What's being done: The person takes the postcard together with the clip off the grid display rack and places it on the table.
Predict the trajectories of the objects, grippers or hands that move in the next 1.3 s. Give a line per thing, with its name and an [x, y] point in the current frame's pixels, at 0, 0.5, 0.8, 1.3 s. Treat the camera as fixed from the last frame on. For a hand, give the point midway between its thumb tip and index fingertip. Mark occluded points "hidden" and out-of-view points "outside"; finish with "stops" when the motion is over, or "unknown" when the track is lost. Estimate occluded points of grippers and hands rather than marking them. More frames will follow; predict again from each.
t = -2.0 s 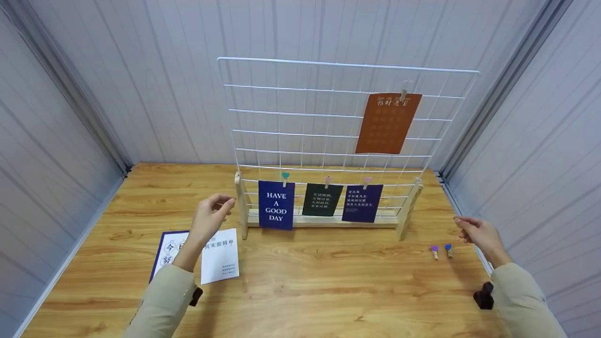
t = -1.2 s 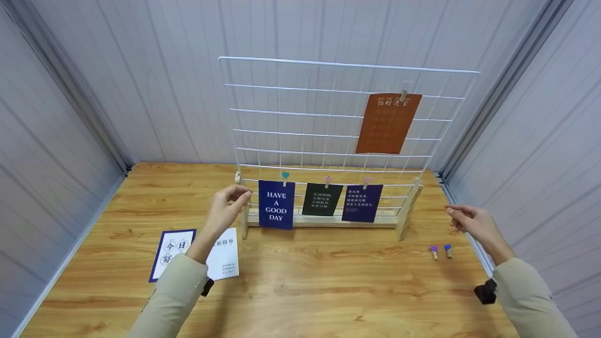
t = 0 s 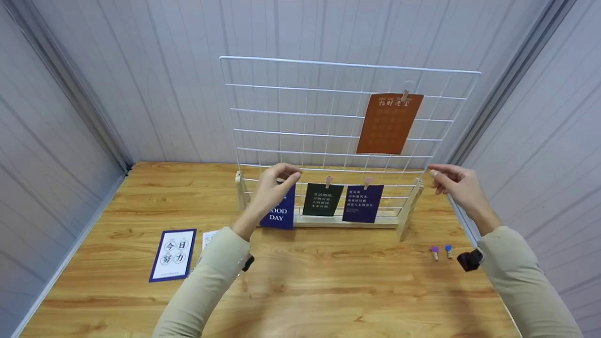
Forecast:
left hand: [297, 172] [317, 158] [328, 154] [341, 148]
right hand: [426, 169] [426, 151] [424, 143] [423, 125]

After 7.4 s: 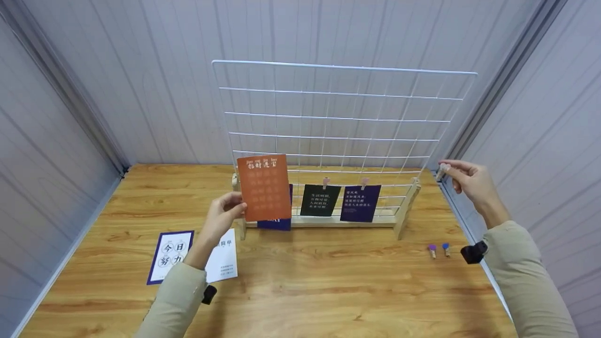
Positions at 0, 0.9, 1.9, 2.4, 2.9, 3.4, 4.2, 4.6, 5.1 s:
orange postcard: [265, 188] [258, 226] [260, 261] [264, 259] stops
white heart clip: [441, 172] [435, 206] [424, 233] [419, 244] [417, 249] stops
left hand: [244, 200] [237, 237] [240, 268] [244, 266] [246, 263] [245, 262] [240, 242] [242, 235] [245, 230]
right hand: [438, 165] [429, 200] [419, 227] [415, 238] [415, 242] [415, 241] [421, 232] [418, 226] [406, 218]

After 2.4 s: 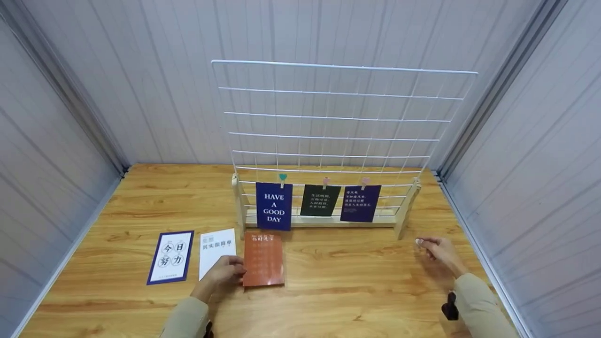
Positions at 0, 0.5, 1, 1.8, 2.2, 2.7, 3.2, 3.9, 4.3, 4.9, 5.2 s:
left hand: [244, 266] [246, 263] [245, 262] [240, 243] [242, 235] [245, 230] [249, 227] [253, 223] [253, 223] [254, 220] [254, 217]
right hand: [415, 238] [416, 242] [415, 241] [421, 232] [419, 226] [406, 219] [386, 218] [362, 218] [354, 219] [341, 217] [334, 214]

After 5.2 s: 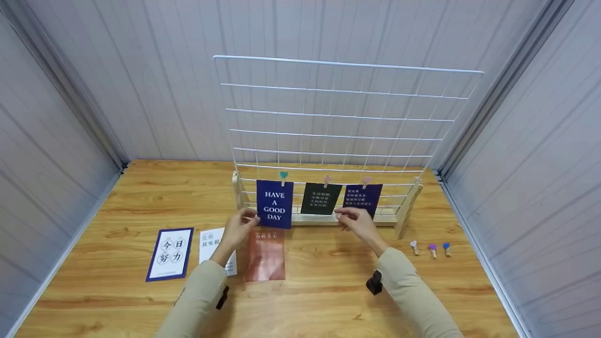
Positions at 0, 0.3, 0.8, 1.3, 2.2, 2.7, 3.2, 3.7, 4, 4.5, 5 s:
right hand: [335, 213] [328, 209] [313, 196] [298, 187] [285, 177] [282, 176] [280, 172] stops

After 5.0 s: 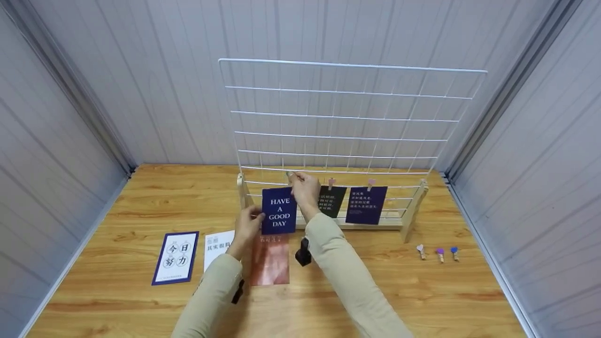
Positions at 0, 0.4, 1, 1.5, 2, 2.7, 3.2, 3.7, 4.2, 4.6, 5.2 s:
blue HAVE A GOOD DAY postcard: [279, 210] [281, 211] [285, 213] [288, 223] [296, 235] [306, 248] [310, 256] [310, 261] stops
teal heart clip: [289, 177] [290, 179] [293, 189] [314, 205] [339, 217] [361, 230] [381, 241] [396, 247] [408, 252] [413, 256] [413, 255]
left hand: [261, 211] [263, 211] [267, 215] [269, 224] [277, 233] [286, 244] [291, 253] [292, 256] [292, 255] [291, 256] [288, 247]
right hand: [286, 172] [286, 174] [289, 184] [311, 201] [335, 213] [357, 227] [376, 235] [394, 241] [406, 246] [410, 249] [414, 245]

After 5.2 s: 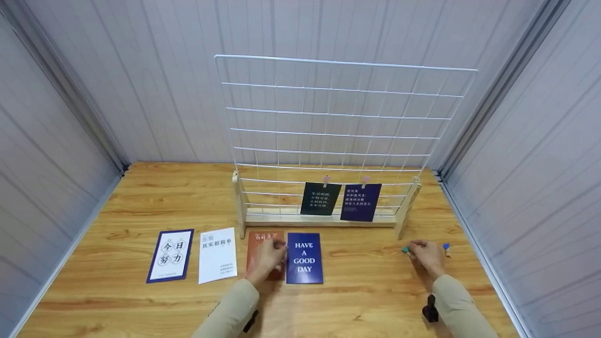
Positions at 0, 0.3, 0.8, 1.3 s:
left hand: [283, 244] [283, 231] [286, 211] [292, 198]
right hand: [407, 242] [406, 233] [393, 202] [363, 187]

